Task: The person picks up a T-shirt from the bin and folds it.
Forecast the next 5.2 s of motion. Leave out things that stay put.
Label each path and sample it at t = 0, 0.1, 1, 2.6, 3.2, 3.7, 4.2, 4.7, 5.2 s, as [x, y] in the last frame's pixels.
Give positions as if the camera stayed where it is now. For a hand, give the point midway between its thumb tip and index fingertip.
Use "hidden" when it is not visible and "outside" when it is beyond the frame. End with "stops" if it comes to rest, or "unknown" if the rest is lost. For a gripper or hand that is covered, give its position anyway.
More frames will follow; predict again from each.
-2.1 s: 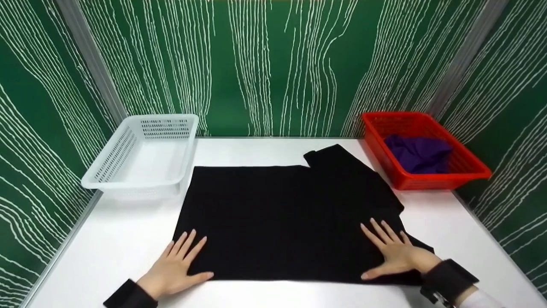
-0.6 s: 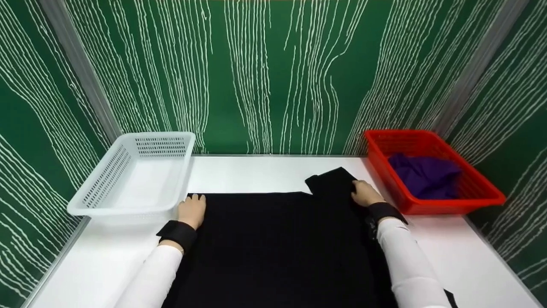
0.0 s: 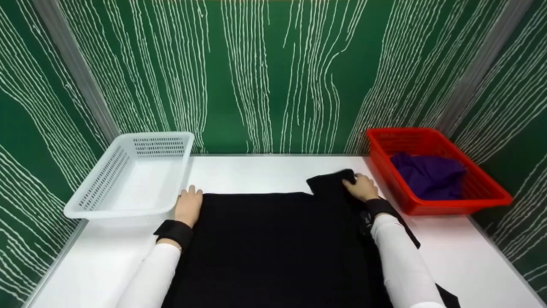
black T-shirt: [286, 253] [286, 253] [292, 261] [291, 283] [294, 281] [295, 277] [294, 279] [295, 276] [281, 265]
left hand: [208, 196] [208, 197] [200, 217] [190, 258] [191, 251] [190, 261] [235, 269] [230, 274] [221, 297]
right hand: [360, 177] [359, 174] [373, 192] outside [408, 230] [408, 223] [364, 263] [362, 261] [345, 228]

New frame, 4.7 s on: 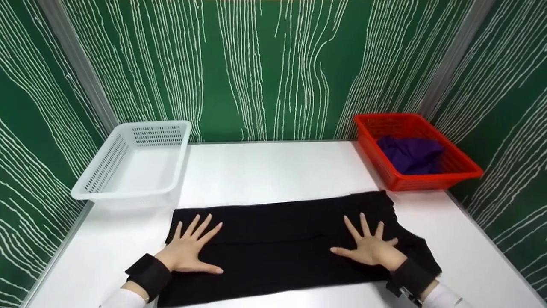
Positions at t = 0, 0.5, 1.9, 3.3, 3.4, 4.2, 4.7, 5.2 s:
black T-shirt: [291, 246] [277, 236] [283, 222] stops
left hand: [230, 245] [223, 264] [275, 281] [309, 273] [308, 273] [281, 289] outside outside
right hand: [350, 230] [335, 203] [301, 180] unknown

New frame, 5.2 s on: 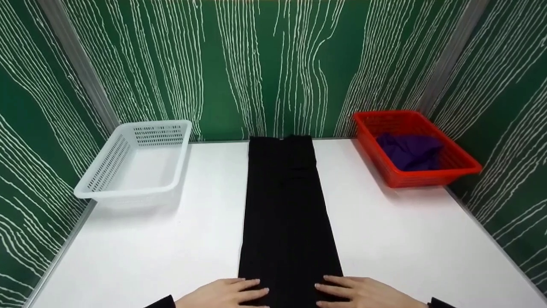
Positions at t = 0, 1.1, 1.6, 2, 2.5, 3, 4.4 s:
black T-shirt: [286, 218] [285, 220] [286, 215] [286, 198] [286, 189] [285, 188] [277, 198]
left hand: outside outside [263, 263] [262, 193] [262, 179] [263, 185] [274, 223]
right hand: outside outside [346, 271] [335, 197] [326, 177] [325, 174] [307, 223]

